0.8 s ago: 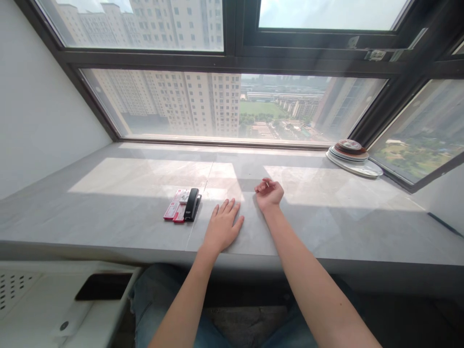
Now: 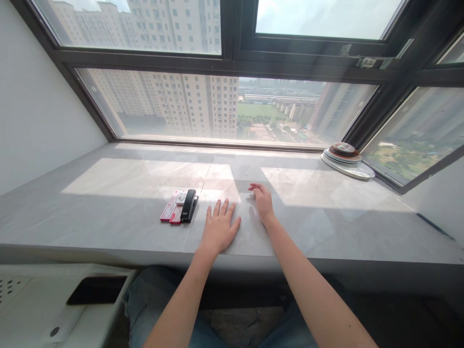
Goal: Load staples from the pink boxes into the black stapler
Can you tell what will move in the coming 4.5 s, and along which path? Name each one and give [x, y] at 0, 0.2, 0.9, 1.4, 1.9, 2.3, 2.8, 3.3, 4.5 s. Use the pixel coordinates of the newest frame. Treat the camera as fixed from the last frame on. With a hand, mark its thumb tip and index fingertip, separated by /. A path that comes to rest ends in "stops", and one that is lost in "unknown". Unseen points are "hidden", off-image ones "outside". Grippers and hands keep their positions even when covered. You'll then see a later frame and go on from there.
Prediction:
black stapler: [188, 205] [188, 205] [225, 207] [242, 203] [253, 204] stops
pink staple box: [176, 215] [176, 215] [176, 215] [176, 215] [175, 217] [212, 222] [251, 225] [242, 224] [254, 225]
left hand: [238, 219]/[237, 204] [238, 224]/[236, 208] [223, 249]/[229, 236] [244, 226]/[245, 212] [212, 217]/[206, 202] [206, 230]/[213, 219] [238, 230]/[241, 214] [236, 231]/[240, 213] [237, 231]/[239, 221]
right hand: [256, 191]/[252, 186] [239, 200]/[238, 195] [222, 207]/[217, 195] [237, 201]/[240, 197] [294, 209]/[289, 206] [276, 219]/[269, 219] [260, 220]/[263, 230] [249, 224]/[246, 227] [256, 219]/[255, 220]

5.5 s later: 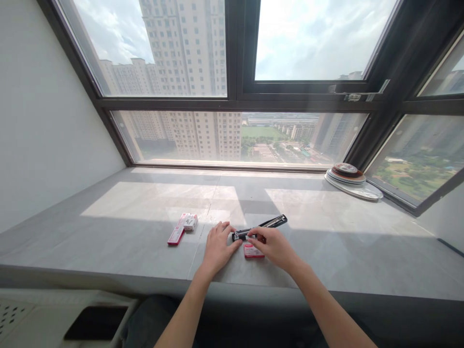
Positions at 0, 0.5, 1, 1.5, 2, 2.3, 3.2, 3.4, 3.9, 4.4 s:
black stapler: [258, 229] [257, 233] [261, 235] [249, 236] [265, 234] [270, 241] [256, 241] stops
pink staple box: [253, 251] [253, 251] [253, 251] [253, 251] [258, 254] [222, 247] [252, 250] stops
pink staple box: [175, 235] [175, 235] [175, 235] [175, 235] [175, 235] [175, 235] [176, 234] [180, 242] [241, 245] [252, 248]
left hand: [239, 240]/[237, 233] [239, 246]/[237, 238] [239, 245]/[238, 238] [240, 246]/[238, 238] [242, 263]/[270, 259] [230, 254]/[233, 240] [184, 232]/[177, 229] [183, 244]/[181, 234] [244, 256]/[240, 238] [224, 222]/[227, 212]
right hand: [251, 240]/[250, 240] [247, 235]/[249, 232] [281, 238]/[279, 240] [249, 236]/[250, 233] [259, 228]/[262, 228] [272, 234]/[267, 234] [268, 234]/[264, 230] [265, 236]/[266, 228] [262, 237]/[260, 232] [263, 238]/[258, 239]

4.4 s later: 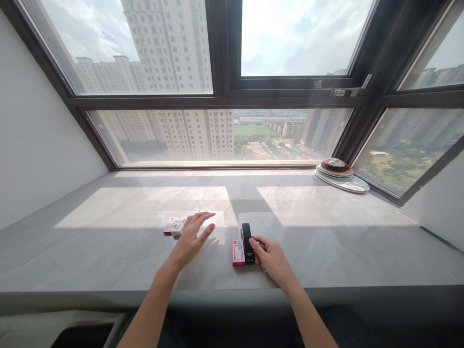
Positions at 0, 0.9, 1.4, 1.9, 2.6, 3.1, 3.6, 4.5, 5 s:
black stapler: [247, 243] [247, 242] [248, 242] [246, 240] [321, 231] [315, 225] stops
pink staple box: [170, 227] [237, 249] [238, 248] [237, 248] [316, 239] [309, 232] stops
small white patterned box: [179, 227] [179, 227] [181, 226] [235, 231] [306, 221] [302, 220] stops
left hand: [212, 226]/[215, 215] [242, 264]/[240, 238] [186, 220]/[179, 222] [233, 226]/[234, 229] [305, 217]/[298, 219] [266, 232]/[264, 222] [226, 245]/[225, 226] unknown
right hand: [253, 239]/[249, 241] [252, 239]/[247, 243] [243, 262]/[255, 236] [240, 263]/[242, 241] [316, 247]/[313, 241] [306, 239]/[307, 216] [238, 242]/[244, 223] stops

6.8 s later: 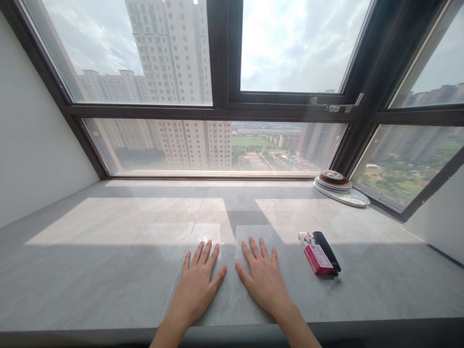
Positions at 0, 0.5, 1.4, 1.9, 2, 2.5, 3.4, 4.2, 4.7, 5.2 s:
black stapler: [327, 252] [327, 252] [275, 245] [231, 247] [232, 248] [241, 251] [262, 272] [239, 264] [259, 259] [258, 259]
pink staple box: [318, 269] [318, 269] [318, 269] [318, 269] [318, 269] [318, 269] [318, 269] [318, 269] [318, 269] [244, 285]
pink staple box: [318, 264] [318, 264] hidden hidden hidden hidden [194, 257] stops
pink staple box: [320, 257] [320, 257] [264, 255] [223, 255] [223, 255] [224, 253] [168, 279] stops
small white patterned box: [307, 239] [307, 239] [262, 236] [225, 238] stops

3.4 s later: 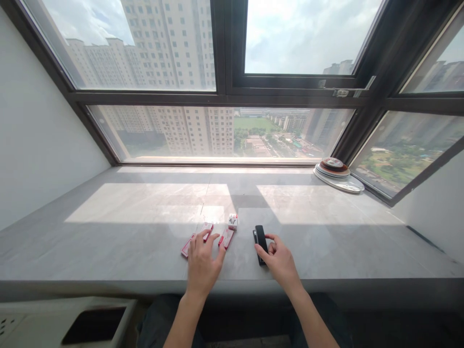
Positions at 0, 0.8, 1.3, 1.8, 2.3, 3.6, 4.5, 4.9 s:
black stapler: [260, 244] [243, 238] [259, 234] [258, 235] [258, 235] [258, 235] [250, 235] [239, 235]
pink staple box: [227, 238] [227, 238] [227, 238] [246, 253] [241, 253] [238, 252] [245, 251] [245, 251]
left hand: [219, 243]/[218, 233] [243, 264]/[245, 242] [241, 263]/[242, 250] [236, 263]/[236, 253] [233, 260]/[235, 242] [223, 256]/[221, 253] [242, 246]/[240, 245] [248, 257]/[242, 252]
right hand: [260, 245]/[264, 240] [237, 237]/[237, 231] [289, 226]/[283, 230] [253, 249]/[259, 259] [240, 238]/[241, 239] [249, 249]/[251, 252] [259, 225]/[261, 221] [236, 237]/[238, 231]

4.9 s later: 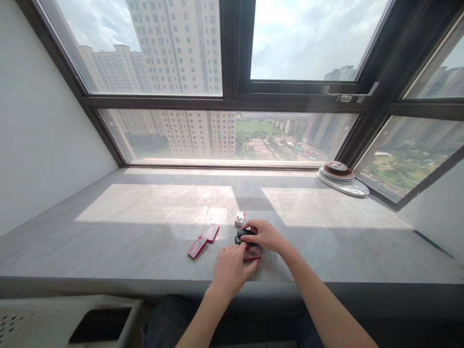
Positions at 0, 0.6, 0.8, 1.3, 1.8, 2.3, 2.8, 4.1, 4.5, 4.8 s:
black stapler: [246, 236] [246, 236] [247, 234] [249, 233] [263, 237] [240, 238] [193, 233] stops
pink staple box: [252, 252] [204, 255] [206, 253] [216, 250] hidden hidden hidden [184, 241] stops
pink staple box: [212, 232] [212, 232] [212, 232] [214, 231] hidden hidden hidden [182, 223] stops
pink staple box: [197, 246] [198, 243] [201, 244] hidden hidden hidden hidden [175, 238] stops
small white patterned box: [240, 218] [240, 218] [240, 218] [240, 218] [241, 218] [230, 228] [185, 225] stops
left hand: [256, 259]/[250, 253] [207, 254]/[202, 255] [209, 252]/[205, 256] [219, 248]/[216, 229] [246, 230]/[246, 215] [235, 242]/[237, 228] [188, 236]/[192, 224] [239, 240]/[238, 224] stops
right hand: [244, 238]/[245, 232] [245, 236]/[246, 231] [245, 236]/[247, 231] [248, 233]/[249, 228] [264, 232]/[261, 232] [241, 235]/[238, 229] [193, 230]/[191, 227] unknown

